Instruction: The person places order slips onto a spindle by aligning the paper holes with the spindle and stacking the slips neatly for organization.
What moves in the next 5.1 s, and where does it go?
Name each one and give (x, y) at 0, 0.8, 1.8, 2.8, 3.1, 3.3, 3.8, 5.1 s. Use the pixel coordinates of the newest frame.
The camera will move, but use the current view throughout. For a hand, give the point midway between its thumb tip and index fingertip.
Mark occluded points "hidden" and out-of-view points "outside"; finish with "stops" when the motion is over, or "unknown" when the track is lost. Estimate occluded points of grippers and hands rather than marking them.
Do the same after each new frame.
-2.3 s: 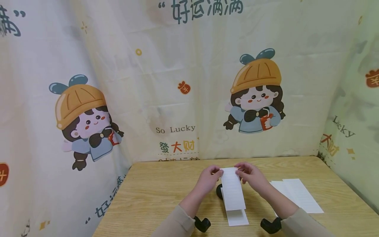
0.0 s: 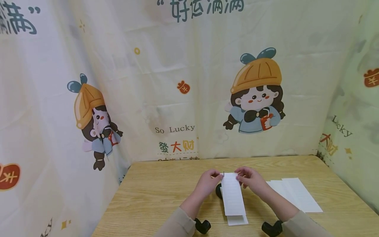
white paper order slip: (233, 194) (234, 198) (234, 202) (234, 205) stops
left hand: (223, 178) (223, 182) (222, 187) (222, 191) (221, 192) (221, 193) (219, 192) (220, 196)
right hand: (236, 176) (236, 181) (235, 186) (235, 190) (235, 191) (235, 191) (236, 191) (255, 194)

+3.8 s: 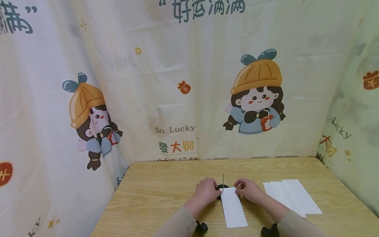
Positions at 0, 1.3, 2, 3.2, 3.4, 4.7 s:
right hand: (236, 192) (255, 194) (265, 191) (287, 191) (288, 190) (298, 185)

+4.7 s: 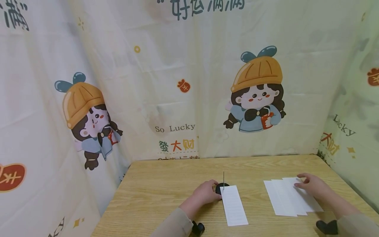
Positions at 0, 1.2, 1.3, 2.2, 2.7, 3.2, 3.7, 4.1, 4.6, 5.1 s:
white paper order slip: (302, 195) (303, 194) (303, 194) (304, 194) (304, 193) (298, 195) (287, 196) (278, 197) (268, 195) (258, 192)

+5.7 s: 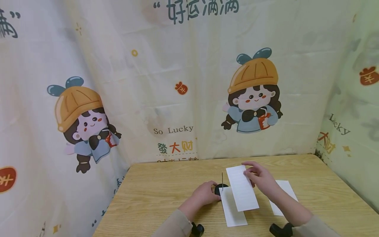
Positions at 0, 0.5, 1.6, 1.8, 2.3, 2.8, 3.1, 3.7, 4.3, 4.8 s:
white paper order slip: (242, 188) (237, 189) (234, 189) stops
left hand: (220, 194) (219, 192) (218, 178) (218, 175) (218, 171) (222, 174) stops
right hand: (244, 170) (239, 170) (236, 170) (236, 170) (236, 170) stops

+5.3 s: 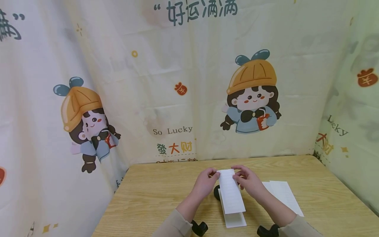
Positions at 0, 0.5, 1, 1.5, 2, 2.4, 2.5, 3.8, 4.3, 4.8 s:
white paper order slip: (231, 191) (230, 191) (230, 192) (231, 196) (231, 198) (232, 200) (232, 200) (233, 207) stops
left hand: (220, 176) (221, 176) (220, 177) (221, 182) (221, 183) (220, 185) (220, 186) (219, 194) stops
right hand: (233, 173) (232, 175) (232, 176) (233, 180) (233, 182) (233, 184) (233, 184) (234, 192) stops

